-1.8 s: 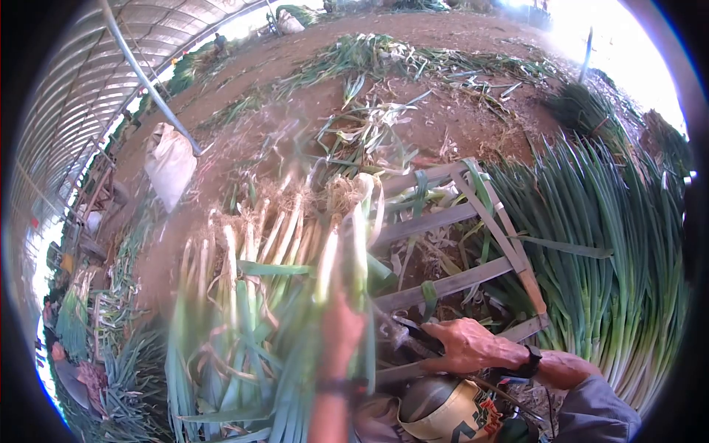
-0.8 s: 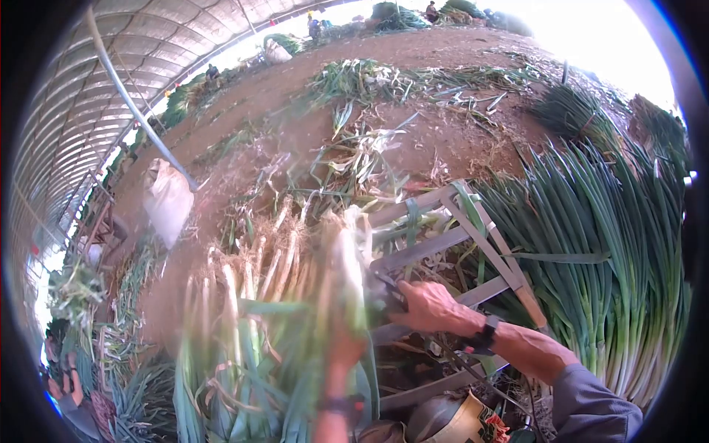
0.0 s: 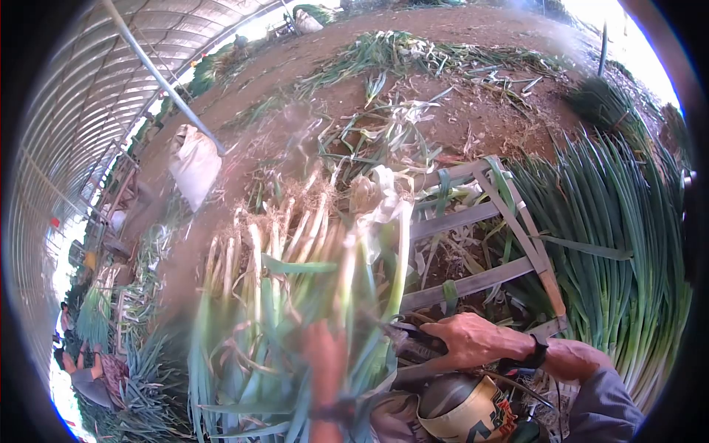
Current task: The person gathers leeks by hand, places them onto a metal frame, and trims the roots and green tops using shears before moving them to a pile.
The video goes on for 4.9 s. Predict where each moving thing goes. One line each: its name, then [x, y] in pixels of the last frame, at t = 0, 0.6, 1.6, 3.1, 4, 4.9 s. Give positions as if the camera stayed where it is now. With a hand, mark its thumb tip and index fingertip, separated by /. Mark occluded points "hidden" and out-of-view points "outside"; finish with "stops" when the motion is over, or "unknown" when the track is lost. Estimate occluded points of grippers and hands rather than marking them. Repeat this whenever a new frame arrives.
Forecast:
metal shears with dark handles: [410, 336] [395, 275] [415, 318] [373, 271] [378, 302] [362, 316]
left hand: [343, 334]/[326, 322] [359, 325]/[347, 315] [381, 330]/[372, 312] [347, 325]/[337, 312] [336, 315]/[323, 303] [321, 313]/[311, 303]
right hand: [431, 369]/[431, 335] [401, 303]/[416, 283] [433, 351]/[434, 310] [382, 296]/[395, 279] [394, 330]/[401, 311] [380, 342]/[390, 317]

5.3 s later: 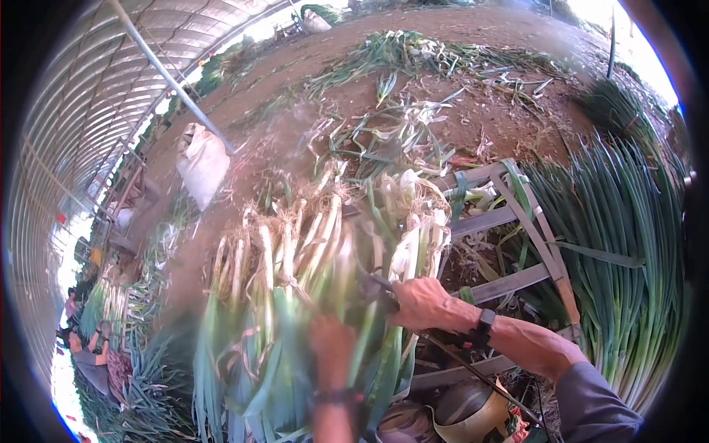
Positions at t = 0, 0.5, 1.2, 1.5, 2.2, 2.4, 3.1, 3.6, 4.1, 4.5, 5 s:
metal shears with dark handles: [381, 289] [390, 285] [374, 330] [366, 306] [368, 268] [372, 262] [388, 321] [377, 264] [366, 362] [376, 348] [368, 306]
left hand: [342, 329]/[332, 323] [349, 344]/[338, 337] [326, 321]/[324, 315] [323, 304]/[317, 294] [346, 320]/[340, 317] [346, 319]/[338, 316] [342, 326]/[335, 320] [348, 335]/[338, 326] [316, 348]/[300, 342] [325, 323]/[314, 321] [329, 327]/[318, 323]
right hand: [391, 317]/[399, 295] [402, 312]/[414, 295] [394, 357]/[403, 328] [378, 332]/[388, 309] [379, 286]/[394, 283] [382, 286]/[396, 282] [403, 348]/[411, 323] [389, 295]/[398, 277] [388, 385]/[394, 357] [392, 374]/[400, 346] [383, 333]/[394, 311]

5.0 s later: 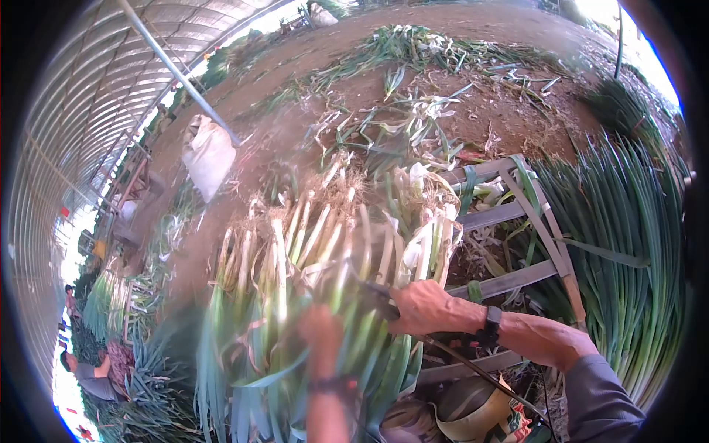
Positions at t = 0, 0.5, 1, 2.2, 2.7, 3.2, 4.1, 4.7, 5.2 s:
metal shears with dark handles: [378, 298] [378, 274] [395, 308] [379, 348] [376, 326] [379, 325] [384, 332] [385, 332] [383, 313]
left hand: [336, 319]/[325, 316] [337, 316]/[323, 313] [350, 330]/[337, 323] [311, 319]/[307, 317] [305, 314]/[303, 313] [314, 318]/[314, 309] [320, 303]/[315, 302] [324, 300]/[315, 296] [354, 316]/[349, 306]
right hand: [392, 326]/[403, 304] [392, 301]/[400, 289] [414, 339]/[423, 310] [401, 374]/[408, 344] [392, 355]/[400, 327] [399, 351]/[400, 324] [401, 355]/[402, 320] [404, 356]/[404, 324] [400, 345]/[406, 317]

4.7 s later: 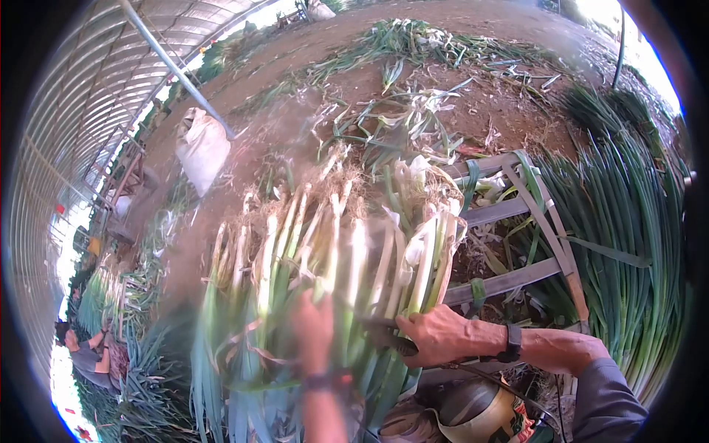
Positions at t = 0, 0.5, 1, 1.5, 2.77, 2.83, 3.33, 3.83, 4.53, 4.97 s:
metal shears with dark handles: [388, 333] [387, 314] [378, 307] [377, 313] [451, 301] [460, 315] hidden hidden hidden hidden
bunch of leeks: [390, 305] [390, 305] [390, 305] [390, 305] [390, 305] [390, 305] [390, 305] [390, 305] [319, 347] outside
left hand: [322, 298]/[312, 295] [354, 315]/[349, 305] [330, 309]/[324, 306] [330, 314]/[323, 304] [357, 311]/[326, 299] [361, 314]/[328, 298] [386, 326]/[349, 304] [355, 316]/[359, 303] [308, 365]/[283, 322] unknown
right hand: [408, 358]/[408, 325] [405, 348]/[411, 318] [391, 336]/[399, 307] [392, 345]/[393, 315] [456, 343]/[459, 303] [463, 345]/[466, 307] [505, 320]/[520, 292] [438, 347]/[429, 345] [329, 393]/[311, 352] unknown

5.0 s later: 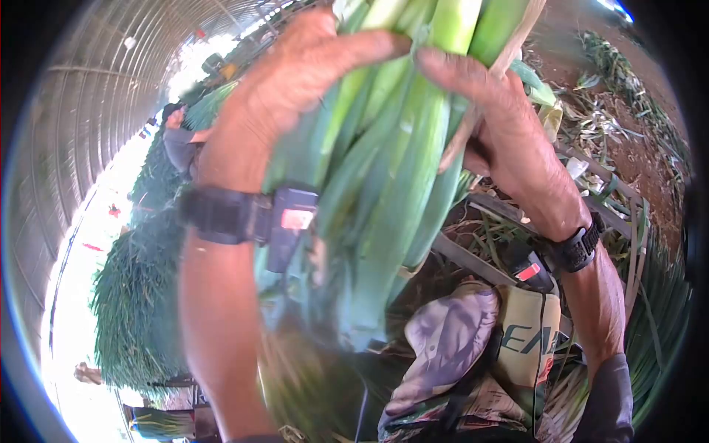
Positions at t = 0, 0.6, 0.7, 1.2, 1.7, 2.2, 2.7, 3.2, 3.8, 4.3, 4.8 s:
bunch of leeks: [404, 100] [151, 352] [181, 379] [254, 395] [248, 389] [256, 383] [248, 367] stops
single leek with a dry leaf: hidden hidden hidden hidden hidden hidden hidden [360, 314] [243, 253] [133, 224] [268, 206]
left hand: [416, 36]/[389, 45] [152, 344]/[150, 315] [179, 374]/[177, 353] [259, 392]/[239, 388] [275, 389]/[243, 386] [269, 393]/[246, 382] [298, 337]/[288, 330] [346, 319]/[343, 309] [256, 259]/[243, 246] [127, 195]/[129, 194] [250, 164]/[247, 159]
right hand: [443, 72]/[420, 81] [160, 375]/[157, 364] [206, 399]/[206, 388] [307, 359]/[301, 332] [334, 326]/[326, 303] [354, 304]/[345, 281] [395, 284]/[391, 262] [464, 263]/[454, 230] [448, 272]/[438, 241] [425, 294]/[413, 254] [318, 260]/[325, 243]

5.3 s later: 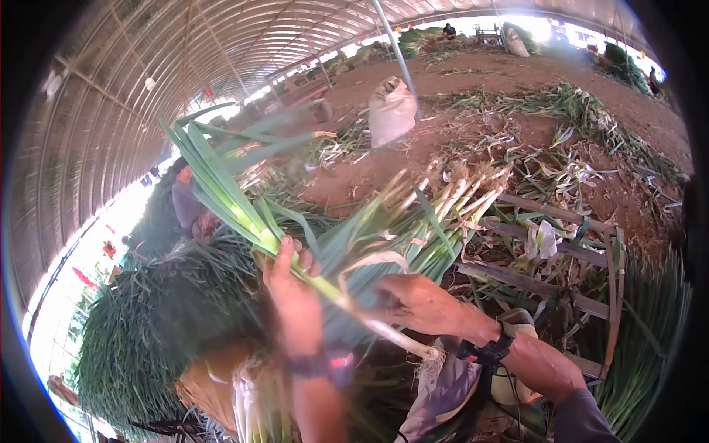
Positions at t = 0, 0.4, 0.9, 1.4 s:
single leek with a dry leaf: [305, 271] [331, 248] [472, 259] [494, 245]
left hand: [283, 240]/[283, 238] [316, 255]/[312, 251] [447, 283]/[444, 269] [483, 261]/[481, 260]
right hand: [375, 319]/[384, 301] [423, 279]/[430, 267] [534, 253]/[539, 222] [562, 321]/[582, 297]

